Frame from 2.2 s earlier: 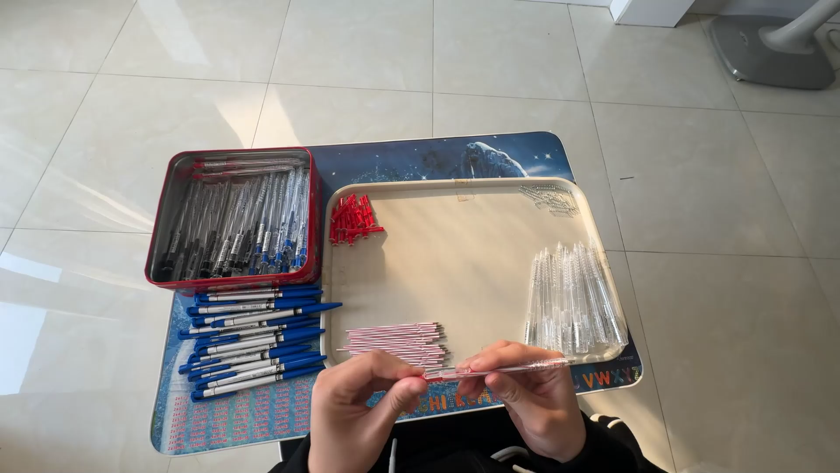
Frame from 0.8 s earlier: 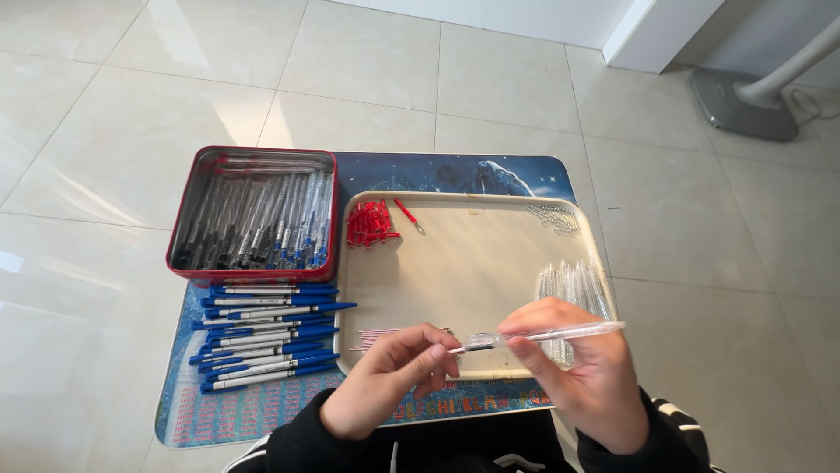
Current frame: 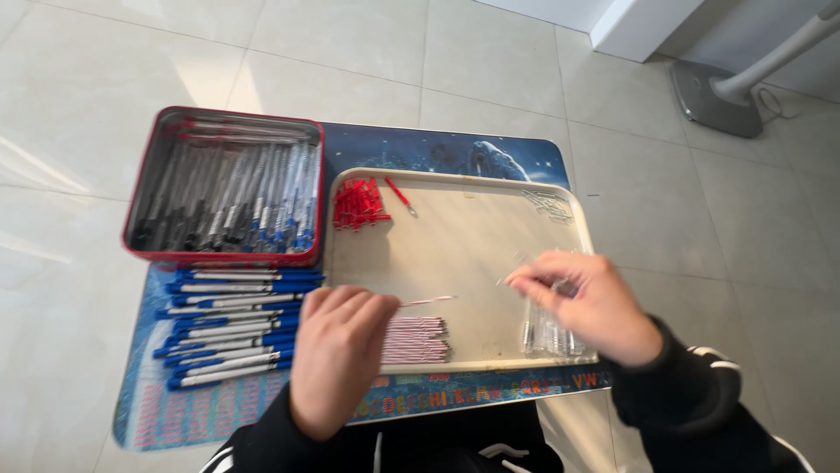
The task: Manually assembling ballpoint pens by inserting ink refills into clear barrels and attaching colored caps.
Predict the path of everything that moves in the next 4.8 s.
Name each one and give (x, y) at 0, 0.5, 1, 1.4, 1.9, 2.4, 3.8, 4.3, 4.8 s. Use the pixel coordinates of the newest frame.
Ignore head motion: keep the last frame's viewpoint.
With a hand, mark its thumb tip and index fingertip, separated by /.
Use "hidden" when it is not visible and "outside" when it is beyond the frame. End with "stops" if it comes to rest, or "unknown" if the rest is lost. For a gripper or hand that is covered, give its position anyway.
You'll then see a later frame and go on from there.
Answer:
clear pen barrel: (535, 272) (545, 199) (589, 287) hidden hidden hidden hidden hidden hidden
clear pen barrel: hidden hidden hidden hidden hidden hidden (518, 336) (522, 343) (550, 320)
red pen clicker cap: hidden hidden hidden hidden hidden hidden (469, 351) (468, 359) (421, 264)
red ink refill: hidden hidden hidden hidden hidden hidden (527, 333) (531, 341) (553, 319)
left hand: (393, 308)/(394, 317) (382, 309)/(388, 308) (378, 320)/(392, 319) (377, 313)/(389, 315) (229, 192)/(242, 195) (191, 134)/(209, 151) (460, 356)/(461, 338) (451, 366)/(440, 374) (413, 283)/(393, 307)
right hand: (515, 287)/(506, 286) (533, 209)/(563, 223) (595, 285)/(595, 257) (544, 302)/(544, 281) (557, 288)/(560, 270) (539, 298)/(538, 281) (506, 342)/(492, 345) (514, 348)/(498, 349) (556, 318)/(540, 317)

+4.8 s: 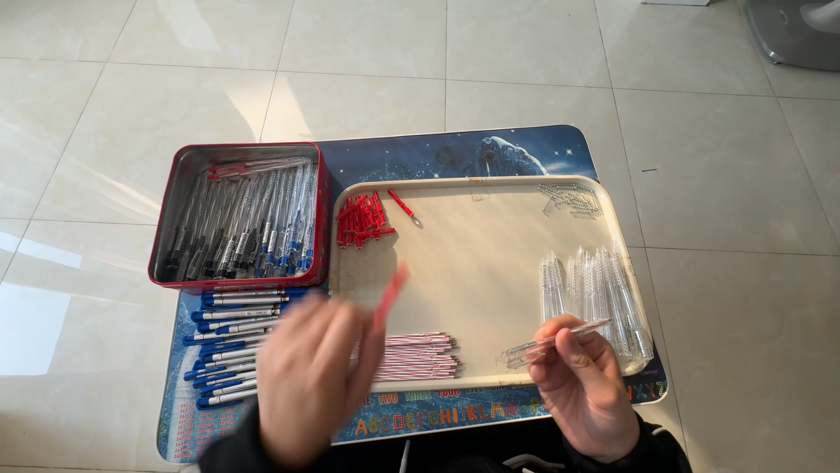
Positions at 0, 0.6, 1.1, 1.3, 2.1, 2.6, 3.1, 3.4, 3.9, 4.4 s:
clear pen barrel: (556, 340) (564, 349) (512, 363) (556, 352) (630, 248) (593, 199) (603, 305) hidden hidden hidden
red ink refill: (559, 339) (570, 349) (513, 363) (521, 364) (403, 316) (406, 317) hidden hidden hidden hidden
left hand: (376, 320)/(362, 344) (449, 319)/(476, 314) (447, 393)/(477, 386) (447, 389)/(468, 389) (378, 326)/(383, 320) (378, 327)/(389, 315) (416, 360)/(407, 330) (414, 360)/(405, 330) (185, 215)/(215, 205) (218, 171)/(236, 183)
right hand: (562, 338)/(545, 337) (530, 346)/(517, 345) (477, 373)/(488, 334) (534, 358)/(538, 326) (591, 249)/(604, 260) (563, 199)/(570, 181) (594, 301)/(595, 274) (560, 310)/(556, 285) (552, 308)/(565, 276) (553, 320)/(559, 284)

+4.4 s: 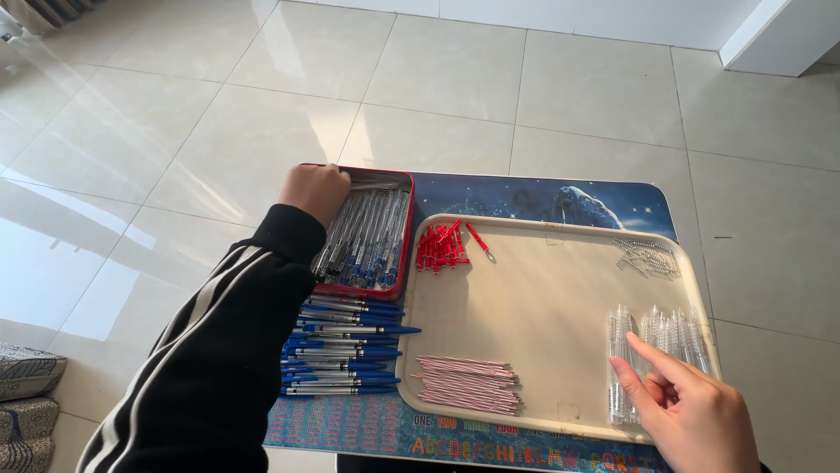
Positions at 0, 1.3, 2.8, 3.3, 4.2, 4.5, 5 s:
clear pen barrel: hidden (589, 422) (604, 408) (599, 393) (661, 280) (640, 259) (689, 366)
red ink refill: hidden (601, 421) (578, 410) (491, 399) (468, 355) hidden hidden
left hand: (316, 186)/(328, 198) (526, 432)/(519, 425) (501, 395)/(520, 405) (470, 400)/(472, 404) (460, 356)/(461, 354) stops
right hand: (621, 374)/(630, 338) (574, 428)/(573, 423) (564, 420)/(573, 409) (579, 379)/(565, 397) (633, 284)/(633, 285) (619, 275)/(630, 265) (696, 370)/(695, 345)

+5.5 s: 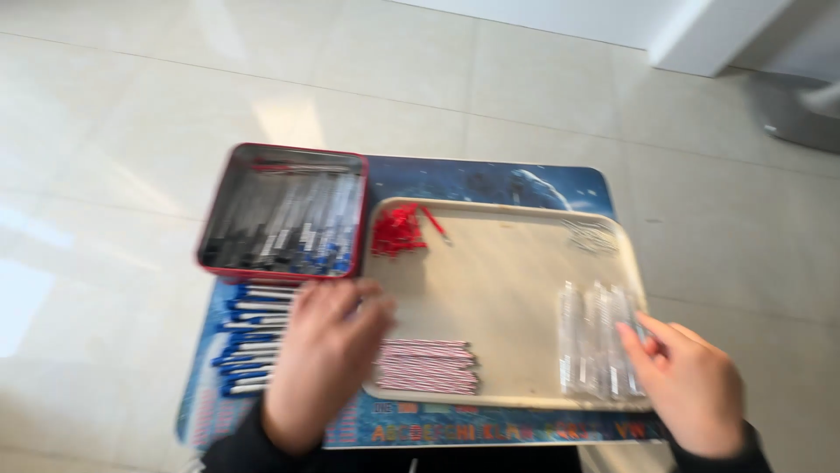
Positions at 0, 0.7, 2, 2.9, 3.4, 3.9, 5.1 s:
clear pen barrel: hidden hidden (561, 399) (563, 417) (592, 371) (596, 379) (647, 246)
red pen clicker cap: hidden hidden (501, 407) (506, 434) (423, 284) hidden hidden
red ink refill: hidden hidden (572, 398) (573, 414) (593, 372) (589, 380) (426, 332)
left hand: (377, 322)/(391, 311) (268, 171)/(282, 186) (490, 428)/(483, 406) (494, 447)/(476, 432) (420, 295)/(391, 323) (463, 313)/(481, 322) (407, 335)/(413, 340)
right hand: (628, 336)/(638, 324) (565, 352)/(556, 345) (559, 401)/(541, 393) (556, 428)/(537, 416) (598, 373)/(575, 371) (572, 383)/(550, 378) (597, 271)/(598, 256)

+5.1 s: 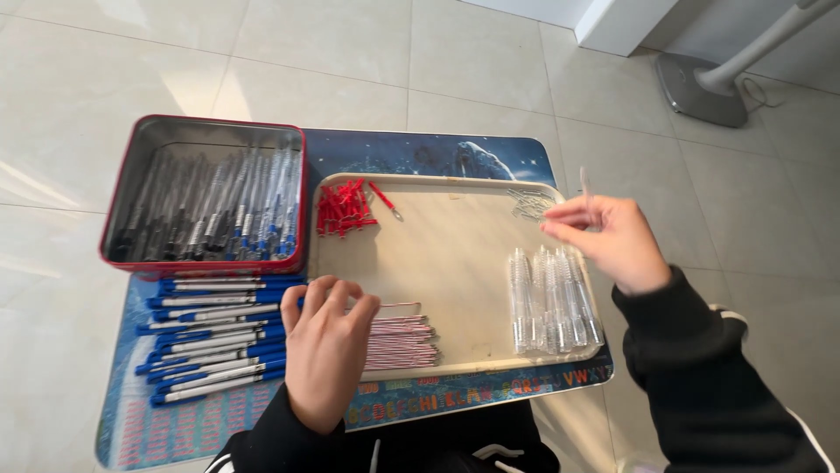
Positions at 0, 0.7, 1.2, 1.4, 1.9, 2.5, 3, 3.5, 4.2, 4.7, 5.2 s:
clear pen barrel: (587, 204) (565, 197) (569, 288) hidden hidden hidden hidden hidden hidden hidden hidden
clear pen barrel: hidden hidden hidden hidden hidden hidden hidden hidden hidden (254, 180) (532, 293)
left hand: (363, 311)/(370, 315) (342, 322)/(372, 310) (357, 306)/(374, 307) (357, 304)/(374, 305) (365, 302)/(381, 302) (423, 358)/(414, 302) (426, 390)/(392, 299) (425, 390)/(386, 301) (272, 207)/(256, 211) (264, 199)/(247, 213) (465, 316)/(463, 292)
right hand: (543, 231)/(544, 217) (559, 194)/(546, 188) (567, 305)/(564, 269) (540, 298)/(546, 262) (547, 294)/(556, 256) (410, 394)/(435, 296) (395, 416)/(411, 297) (412, 431)/(438, 310) (522, 359)/(497, 270) (538, 299)/(504, 270) (507, 308)/(492, 302)

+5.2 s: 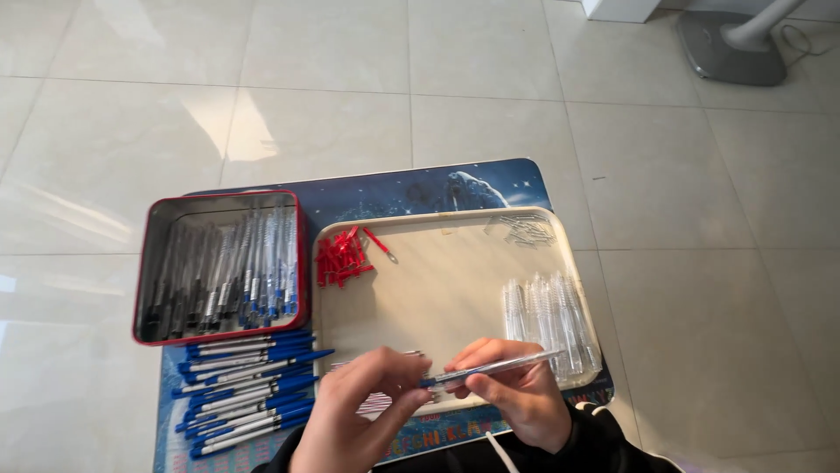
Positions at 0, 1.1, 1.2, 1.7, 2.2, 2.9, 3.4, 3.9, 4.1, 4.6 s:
clear pen barrel: (493, 367) (507, 330) (509, 332) (523, 328) (502, 351) (475, 334) (475, 237) (445, 208) (462, 194) (492, 319)
blue pen clicker cap: (438, 380) (413, 365) (400, 350) (353, 303) (340, 289) stops
blue ink refill: (504, 365) (495, 337) (498, 339) (521, 329) (491, 352) (410, 349) hidden hidden hidden hidden
left hand: (431, 395)/(429, 371) (386, 378)/(386, 379) (382, 366)/(373, 359) (319, 324)/(332, 324) (424, 362)/(449, 337) (401, 352)/(406, 346) (343, 360)/(366, 339) (347, 351)/(349, 340) (349, 354)/(347, 341) (375, 355)/(375, 344)
right hand: (471, 382)/(459, 374) (508, 332)/(493, 335) (514, 330)/(498, 332) (524, 328)/(505, 332) (477, 355)/(459, 351) (451, 347)/(454, 366) (466, 257)/(469, 257) (438, 226)/(440, 221) (456, 211)/(457, 202) (492, 333)/(490, 293)

